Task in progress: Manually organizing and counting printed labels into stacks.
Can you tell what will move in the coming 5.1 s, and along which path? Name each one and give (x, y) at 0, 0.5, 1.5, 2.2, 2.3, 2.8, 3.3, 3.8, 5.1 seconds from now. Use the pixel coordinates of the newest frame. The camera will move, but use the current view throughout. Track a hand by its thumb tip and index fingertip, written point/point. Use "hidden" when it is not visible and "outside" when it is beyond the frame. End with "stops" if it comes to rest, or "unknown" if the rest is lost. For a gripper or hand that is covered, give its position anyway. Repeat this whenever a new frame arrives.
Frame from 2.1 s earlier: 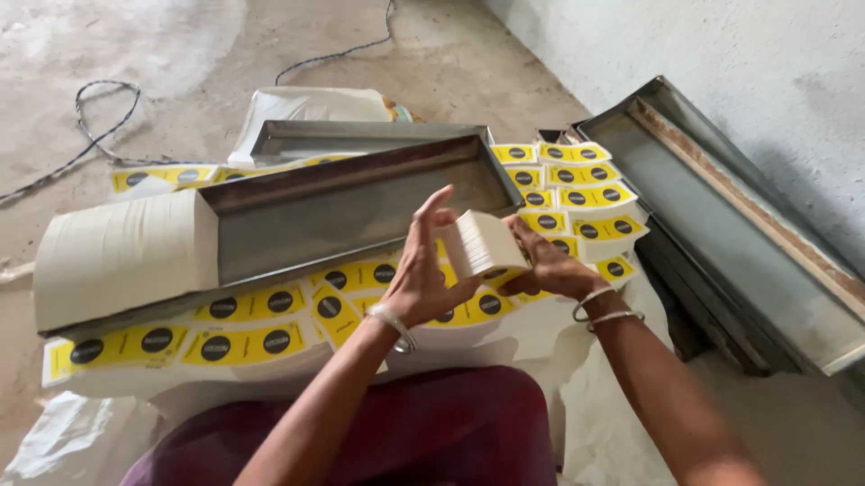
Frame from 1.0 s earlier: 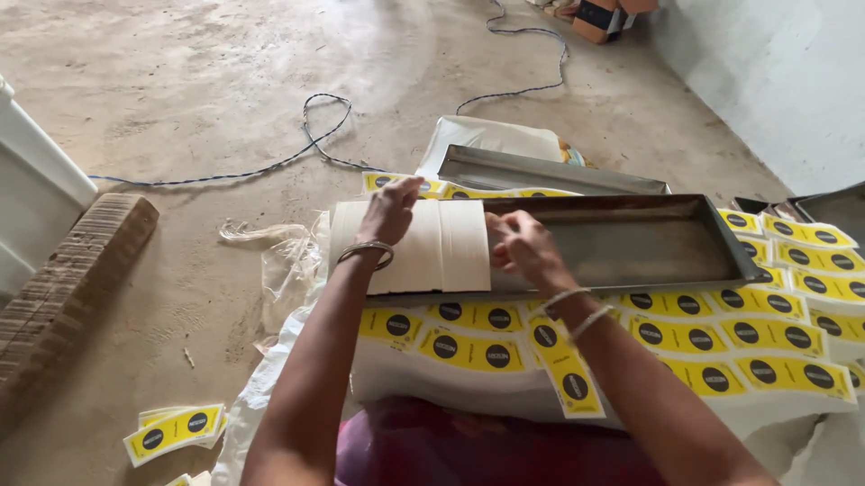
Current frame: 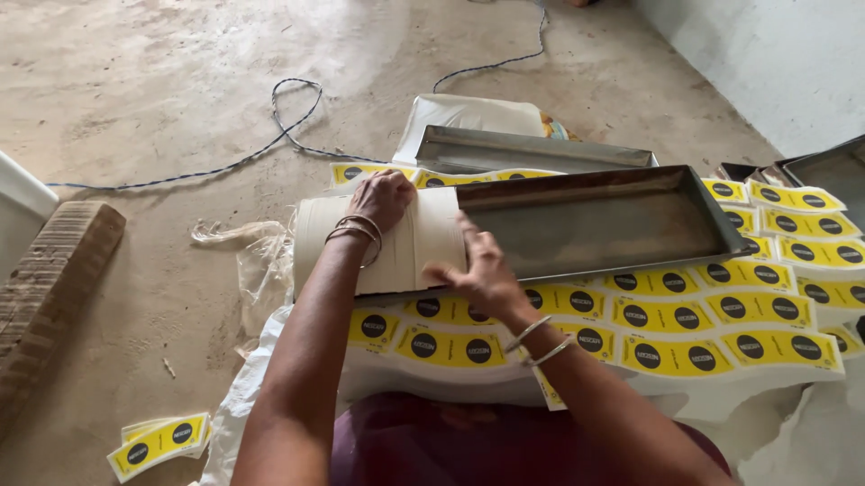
left hand: (408, 189)/(406, 189) (405, 186)/(408, 185) (415, 195)/(421, 195) (425, 192)/(427, 191) (429, 194)/(429, 191) (446, 200)/(441, 198) (348, 248)/(333, 216) (347, 233)/(357, 214) (821, 353)/(823, 316)
right hand: (422, 283)/(460, 214) (465, 240)/(448, 238) (457, 273)/(445, 261) (459, 279)/(452, 231) (458, 288)/(450, 232) (450, 285)/(442, 241) (469, 237)/(458, 233) (447, 271)/(435, 256) (847, 316)/(857, 310)

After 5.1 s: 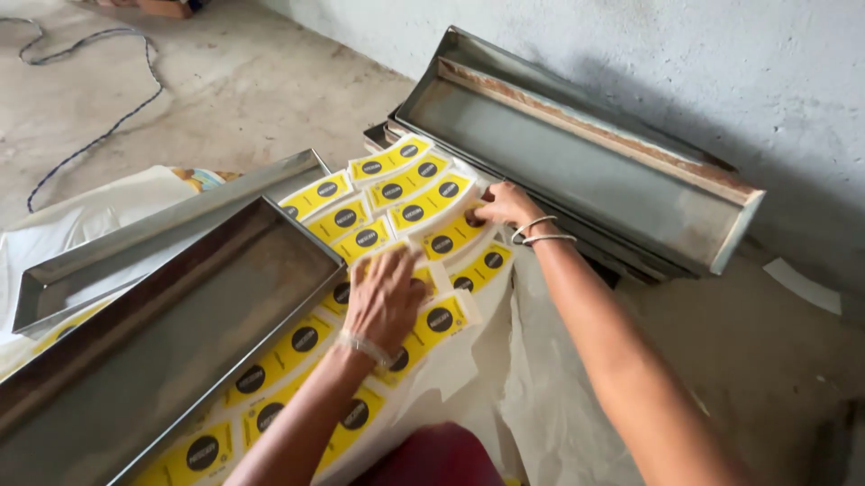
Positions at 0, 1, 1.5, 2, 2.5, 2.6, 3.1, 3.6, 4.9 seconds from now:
stack of yellow printed labels: (456, 234) (450, 212) (453, 212) (449, 217) (455, 224) (459, 224) (448, 216) (441, 219) (572, 336)
left hand: (431, 289)/(421, 254) (442, 200)/(451, 160) (451, 212)/(446, 171) (437, 194)/(446, 163) (436, 201)/(441, 174) (437, 197)/(439, 173) (441, 196)/(443, 170) (431, 197)/(433, 163) (454, 217)/(447, 177)
right hand: (472, 218)/(481, 205) (467, 214)/(479, 199) (464, 216)/(459, 209) (465, 218)/(482, 203) (481, 219)/(493, 212) (475, 222)/(490, 201) (463, 210)/(466, 206) (465, 214)/(478, 206) (602, 344)/(605, 343)

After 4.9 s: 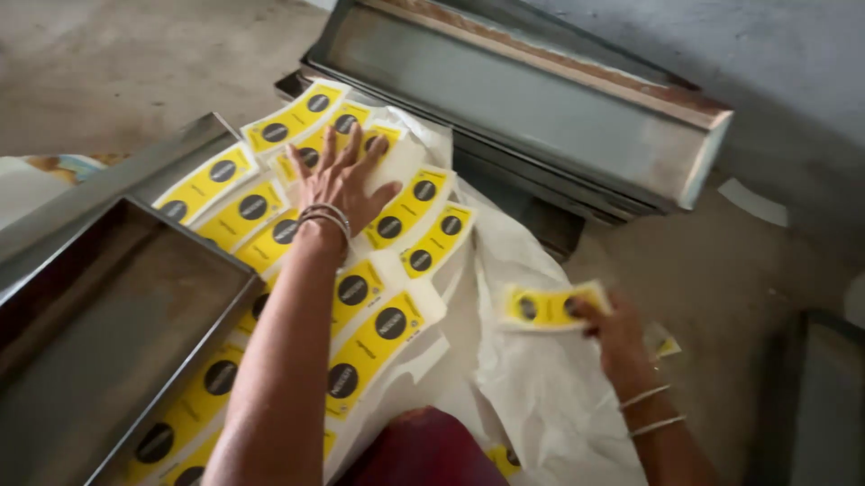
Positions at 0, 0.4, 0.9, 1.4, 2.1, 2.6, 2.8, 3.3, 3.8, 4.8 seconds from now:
stack of yellow printed labels: (551, 306) (525, 363) (525, 363) (525, 363) (525, 363) (525, 363) (551, 339) (541, 344) (541, 344) (555, 338)
left hand: (401, 187)/(384, 138) (394, 218)/(386, 143) (395, 210)/(388, 142) (402, 208)/(398, 146) (379, 198)/(379, 145) (384, 194)/(390, 150) (385, 199)/(394, 152) (388, 199)/(393, 151) (387, 201)/(392, 149) (514, 184)/(506, 187)
right hand: (579, 298)/(581, 294) (509, 221)/(519, 202) (429, 177)/(447, 156) (473, 191)/(472, 188) (439, 218)/(451, 217) (443, 293)/(455, 275) (568, 332)/(570, 326) (486, 235)/(493, 216) (447, 231)/(457, 218) (578, 332)/(572, 326)

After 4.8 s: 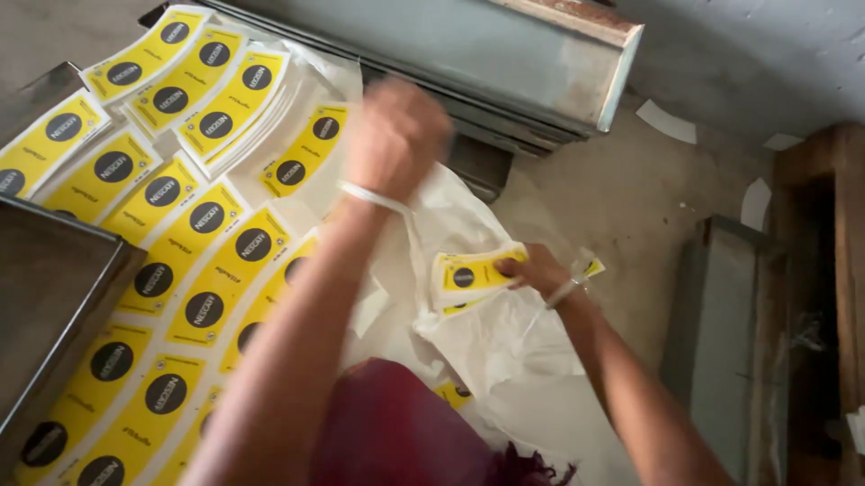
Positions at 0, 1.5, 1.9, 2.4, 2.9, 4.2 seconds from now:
stack of yellow printed labels: (482, 273) (124, 386) (118, 383) (155, 352) (153, 341) (168, 333)
left hand: (411, 114)/(404, 118) outside outside (196, 417)/(9, 363) (168, 419)/outside outside
right hand: (500, 264)/(496, 259) (208, 383)/(49, 378) (237, 351)/(54, 332) (166, 256)/(157, 162) (238, 391)/(101, 300) (231, 327)/(124, 305)

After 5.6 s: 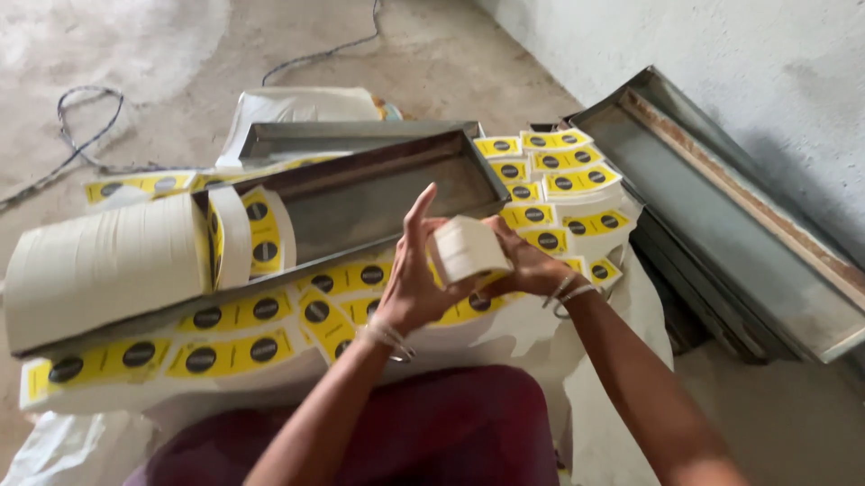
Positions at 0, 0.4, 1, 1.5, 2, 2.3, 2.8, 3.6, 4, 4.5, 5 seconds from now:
stack of yellow printed labels: (247, 235) (247, 235) (242, 255) (242, 254) (234, 247) (226, 233) (197, 248) (183, 245) stops
stack of yellow printed labels: (470, 252) (464, 273) (468, 269) (471, 268) (315, 200) (266, 223) (259, 233) (259, 228) (261, 236) stops
left hand: (482, 280)/(426, 187) (384, 255)/(379, 215) (290, 236)/(289, 233) (293, 224)/(273, 222) (224, 234)/(237, 215) (197, 176)/(206, 171) (215, 196)/(216, 190) (227, 217)/(214, 175) (232, 196)/(231, 193) (242, 187)/(243, 186) (259, 180)/(258, 184)
right hand: (481, 300)/(472, 232) (491, 290)/(477, 241) (493, 290)/(472, 236) (491, 285)/(475, 237) (315, 213)/(346, 183) (253, 209)/(293, 209) (273, 214)/(285, 220) (274, 290)/(291, 229) (263, 287)/(269, 223) (269, 258)/(271, 231) (269, 255)/(262, 221)

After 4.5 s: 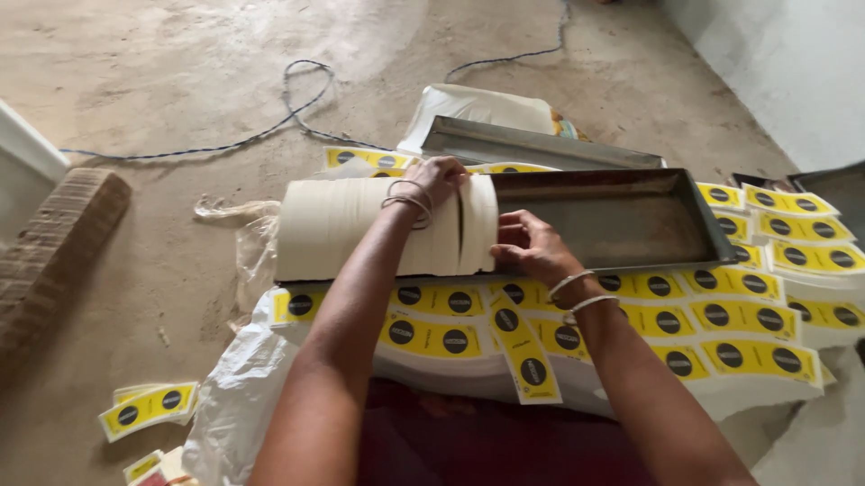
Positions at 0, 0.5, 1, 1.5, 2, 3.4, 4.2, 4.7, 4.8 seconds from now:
stack of yellow printed labels: (476, 224) (479, 227) (486, 217) (475, 222) (481, 224) (505, 218) hidden hidden hidden
left hand: (465, 175)/(464, 174) (482, 172)/(476, 175) (458, 260)/(462, 198) (452, 250)/(450, 201) (513, 182)/(510, 151) (488, 253)/(503, 237) outside (859, 347)/outside outside
right hand: (491, 251)/(494, 225) (497, 250)/(490, 214) (516, 231)/(509, 202) (488, 243)/(494, 224) (490, 242)/(495, 233) (534, 233)/(521, 213) (801, 382)/(805, 379) (786, 375)/(800, 369) (790, 377)/(796, 369)

